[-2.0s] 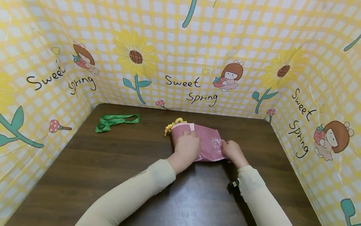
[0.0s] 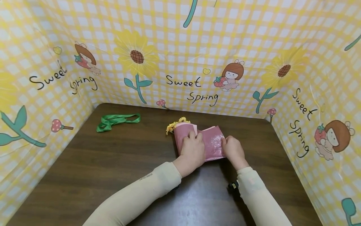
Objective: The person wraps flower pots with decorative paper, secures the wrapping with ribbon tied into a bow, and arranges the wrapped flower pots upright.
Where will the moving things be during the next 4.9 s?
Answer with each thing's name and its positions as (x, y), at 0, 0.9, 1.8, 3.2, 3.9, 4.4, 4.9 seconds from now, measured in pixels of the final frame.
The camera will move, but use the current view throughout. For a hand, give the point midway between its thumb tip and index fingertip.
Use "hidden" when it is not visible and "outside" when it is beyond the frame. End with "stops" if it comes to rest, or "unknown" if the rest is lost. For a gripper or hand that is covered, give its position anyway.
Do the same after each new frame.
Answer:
yellow flowers wrapped in pink paper: (197, 141) (194, 140) (189, 140) (187, 142) stops
left hand: (196, 147) (191, 143) (189, 144) (185, 143) (180, 143) (178, 143) (177, 143)
right hand: (217, 140) (212, 133) (200, 131) (187, 132) (183, 133) (177, 134) (180, 132)

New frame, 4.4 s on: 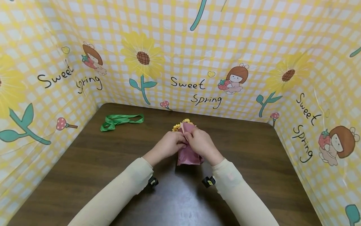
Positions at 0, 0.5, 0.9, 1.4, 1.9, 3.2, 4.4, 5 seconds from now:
left hand: (181, 144) (180, 144) (182, 137) (184, 137) (183, 141) (180, 148) (189, 141) (190, 139)
right hand: (181, 136) (184, 133) (186, 135) (185, 139) (186, 138) (198, 156) (197, 159) (189, 161)

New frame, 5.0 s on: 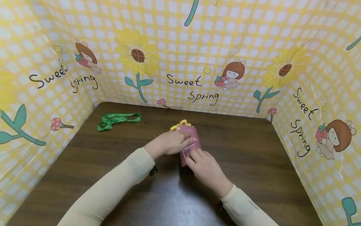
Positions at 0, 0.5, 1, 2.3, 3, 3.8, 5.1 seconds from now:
yellow flowers wrapped in pink paper: (189, 143) (190, 143) (190, 144) (191, 145) (190, 145) (189, 147) (187, 151)
left hand: (187, 137) (188, 137) (181, 146) (181, 147) (184, 146) (181, 149) (180, 156)
right hand: (186, 158) (181, 160) (199, 154) (202, 163) (189, 144) (187, 147) (179, 157)

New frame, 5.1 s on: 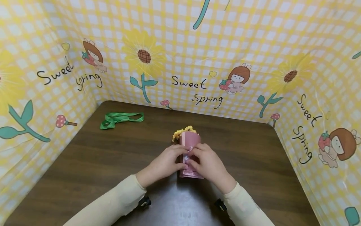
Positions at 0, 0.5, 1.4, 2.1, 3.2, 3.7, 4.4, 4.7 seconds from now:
green ribbon: (120, 118) (120, 118) (122, 118) (121, 119) (135, 126) (134, 125) (132, 123) (134, 122)
left hand: (183, 158) (182, 156) (108, 125) (101, 115) (133, 126) (120, 125) (121, 128) (123, 122)

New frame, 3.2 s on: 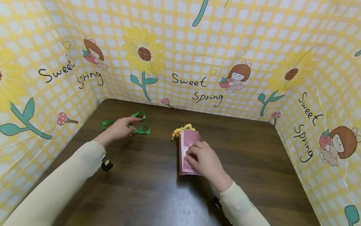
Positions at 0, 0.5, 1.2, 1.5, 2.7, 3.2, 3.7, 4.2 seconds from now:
green ribbon: (135, 124) (134, 123) (133, 121) (134, 120) (131, 122) (137, 117) (148, 126) (158, 122)
left hand: (133, 124) (121, 123) (122, 126) (124, 120) (130, 103) (170, 105) (205, 105) (205, 125)

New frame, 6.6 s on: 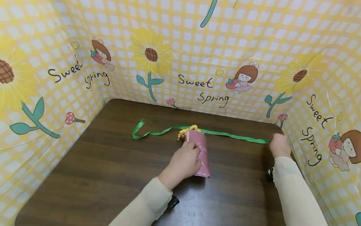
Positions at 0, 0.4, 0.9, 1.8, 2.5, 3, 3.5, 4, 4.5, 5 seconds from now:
yellow flowers wrapped in pink paper: (197, 151) (197, 151) (197, 151) (197, 152) (198, 151) (196, 124) (191, 121) stops
green ribbon: (204, 131) (204, 132) (226, 135) stops
left hand: (193, 156) (192, 152) (190, 150) (184, 153) (185, 152) (184, 126) (180, 124) (180, 123) (179, 123) (181, 125)
right hand: (264, 142) (255, 139) (199, 145) (197, 153) (197, 152) (194, 127) (189, 124) stops

